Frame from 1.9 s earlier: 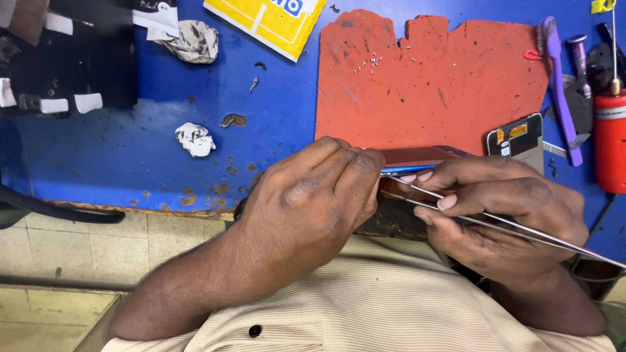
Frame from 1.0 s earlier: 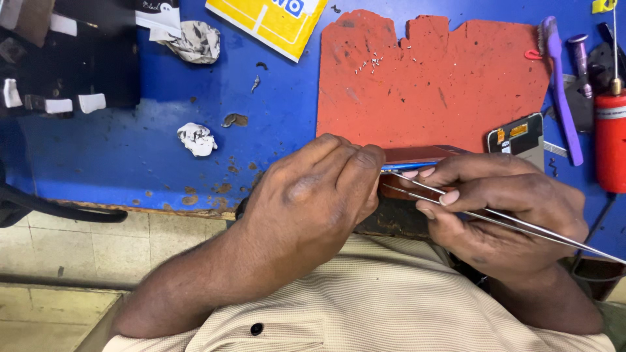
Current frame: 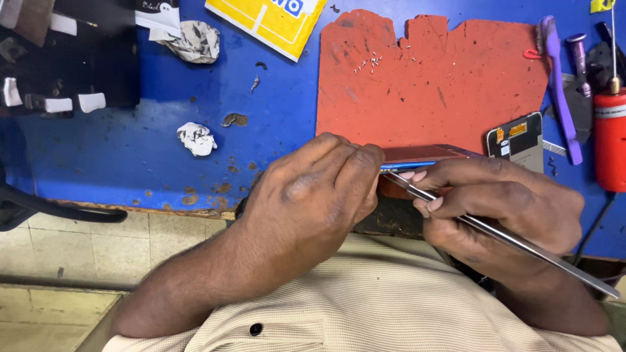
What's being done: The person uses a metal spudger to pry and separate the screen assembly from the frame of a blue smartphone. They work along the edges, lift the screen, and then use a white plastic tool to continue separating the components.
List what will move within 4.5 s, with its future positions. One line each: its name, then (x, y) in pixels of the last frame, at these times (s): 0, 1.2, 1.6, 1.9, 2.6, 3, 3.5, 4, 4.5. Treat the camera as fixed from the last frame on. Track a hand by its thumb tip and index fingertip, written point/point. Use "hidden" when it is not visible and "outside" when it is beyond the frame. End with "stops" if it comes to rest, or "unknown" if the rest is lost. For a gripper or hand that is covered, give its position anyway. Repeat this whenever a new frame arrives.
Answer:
metal tweezers: (501, 235) (501, 220) (502, 221) (504, 220) (504, 218) (513, 221) (499, 238) (425, 239) (525, 222)
left hand: (371, 185)/(374, 160) (370, 177)/(368, 152) (370, 180)/(370, 151) (369, 181)/(370, 152) (370, 181)/(369, 152) (370, 180)/(369, 153) (372, 174)/(374, 149) (372, 173)/(371, 155) (376, 173)/(377, 146)
right hand: (422, 193)/(453, 192) (418, 183)/(447, 182) (417, 185)/(446, 182) (417, 184)/(445, 182) (420, 184)/(449, 183) (433, 195)/(466, 194) (435, 200)/(455, 204) (416, 226)/(419, 223) (486, 214)/(496, 205)

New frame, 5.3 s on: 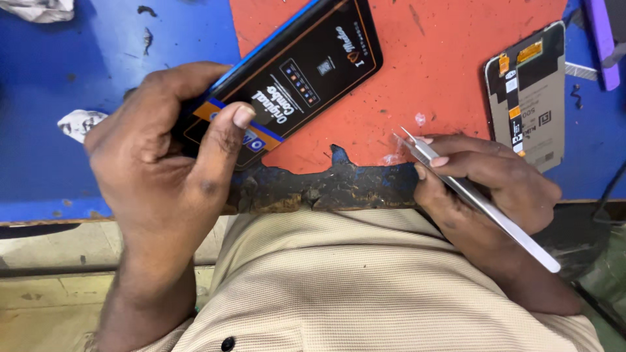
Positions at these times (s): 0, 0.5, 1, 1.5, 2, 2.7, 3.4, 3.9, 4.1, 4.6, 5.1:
blue smartphone: (278, 88) (286, 80) (291, 79) (294, 77) (292, 80) (291, 80) (290, 81) (290, 83) (291, 83) (290, 81) (280, 78)
metal tweezers: (477, 200) (471, 204) (452, 211) (417, 209) (433, 216) (473, 203) (472, 201) (471, 202) (465, 203) (460, 210) (513, 186)
left hand: (243, 103)/(223, 85) (246, 106)/(219, 70) (249, 108)/(221, 66) (251, 107)/(225, 66) (248, 109)/(224, 68) (250, 107)/(225, 68) (247, 109)/(223, 70) (251, 107)/(224, 71) (248, 109)/(225, 71) (246, 110)/(222, 71) (272, 136)/(212, 41)
right hand: (424, 168)/(452, 164) (419, 174)/(437, 167) (413, 175)/(429, 171) (394, 184)/(405, 185) (399, 183)/(419, 184) (414, 173)/(441, 167) (420, 176)/(440, 168) (421, 174)/(439, 166) (417, 177)/(436, 168) (416, 177)/(435, 169) (447, 159)/(484, 151)

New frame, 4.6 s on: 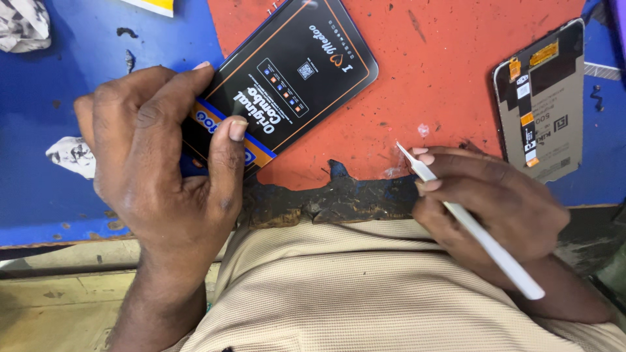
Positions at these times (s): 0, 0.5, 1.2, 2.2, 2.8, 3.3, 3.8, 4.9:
blue smartphone: (278, 90) (265, 90) (253, 159) (228, 173) (223, 167) (228, 167) (253, 157) (288, 127)
metal tweezers: (468, 220) (527, 194) (546, 221) (316, 227) (300, 230) (290, 239) hidden (471, 209)
left hand: (232, 124)/(202, 85) (263, 149)/(182, 59) (218, 175)/(214, 153) (209, 177)/(171, 147) (211, 193)/(188, 183) (237, 195)/(197, 191) (233, 189)/(203, 170) (237, 145)/(224, 138)
right hand: (421, 181)/(440, 176) (454, 163)/(496, 155) (472, 185)/(527, 174) (293, 149)/(228, 153) (250, 153)/(252, 198) (247, 161)/(244, 211) (517, 248)/(551, 203) (416, 160)/(424, 165)

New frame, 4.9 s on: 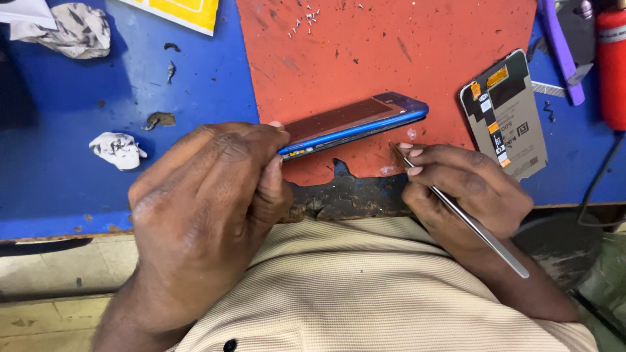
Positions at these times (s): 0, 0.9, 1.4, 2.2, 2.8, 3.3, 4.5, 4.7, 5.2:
blue smartphone: (328, 131) (326, 131) (328, 131) (311, 148) (290, 162) (288, 160) (291, 156) stops
metal tweezers: (459, 210) (476, 200) (460, 210) (548, 149) (426, 123) (428, 122) (381, 272) (381, 263) (372, 259)
left hand: (282, 146)/(277, 138) (283, 149)/(277, 137) (287, 147)/(278, 136) (273, 170)/(261, 157) (276, 189)/(254, 177) stops
right hand: (411, 172)/(420, 174) (425, 157)/(438, 161) (418, 168)/(425, 168) (479, 156)/(498, 158) (344, 159)/(370, 122) (346, 160)/(373, 123) (341, 228)/(336, 242) (338, 220)/(333, 237) (336, 224)/(331, 233)

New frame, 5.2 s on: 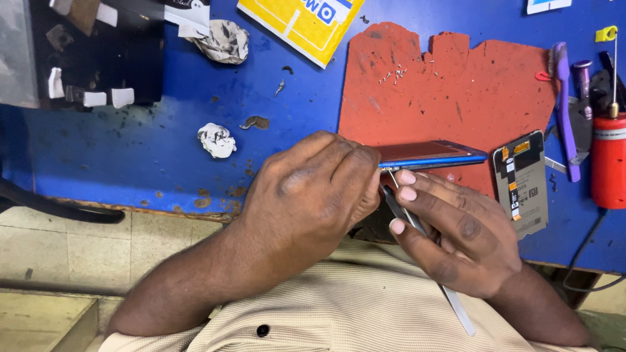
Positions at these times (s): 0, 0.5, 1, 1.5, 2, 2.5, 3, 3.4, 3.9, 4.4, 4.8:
metal tweezers: (428, 252) (424, 252) (516, 258) (495, 256) (492, 255) (493, 255) (510, 244) (533, 217) (472, 255) (458, 250) (454, 248)
right hand: (395, 225)/(400, 227) (397, 226)/(400, 223) (428, 210)/(450, 229) (411, 214)/(443, 219) (408, 204)/(442, 216) (407, 204)/(445, 215) (426, 199)/(463, 214) (455, 213)/(484, 200) (409, 215)/(446, 219) (397, 202)/(426, 208) (397, 200)/(423, 208)

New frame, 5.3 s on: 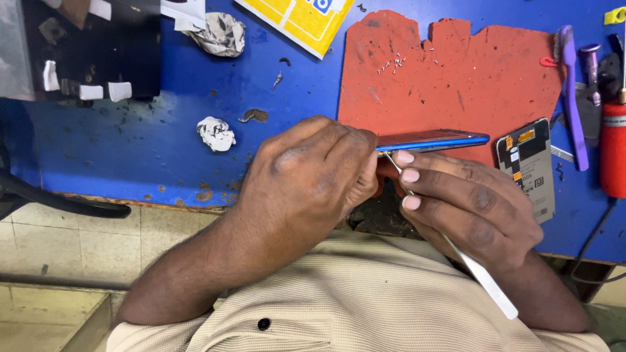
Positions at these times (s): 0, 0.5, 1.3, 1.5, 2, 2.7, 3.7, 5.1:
metal tweezers: (451, 235) (529, 190) (464, 243) (427, 240) (427, 237) (431, 240) (442, 242) (450, 240)
right hand: (396, 195)/(417, 197) (445, 164)/(479, 166) (411, 216)/(402, 194) (400, 212)/(415, 208) (395, 207)/(409, 203) (395, 214)/(403, 204) (395, 209)/(417, 201) (392, 208)/(423, 199)

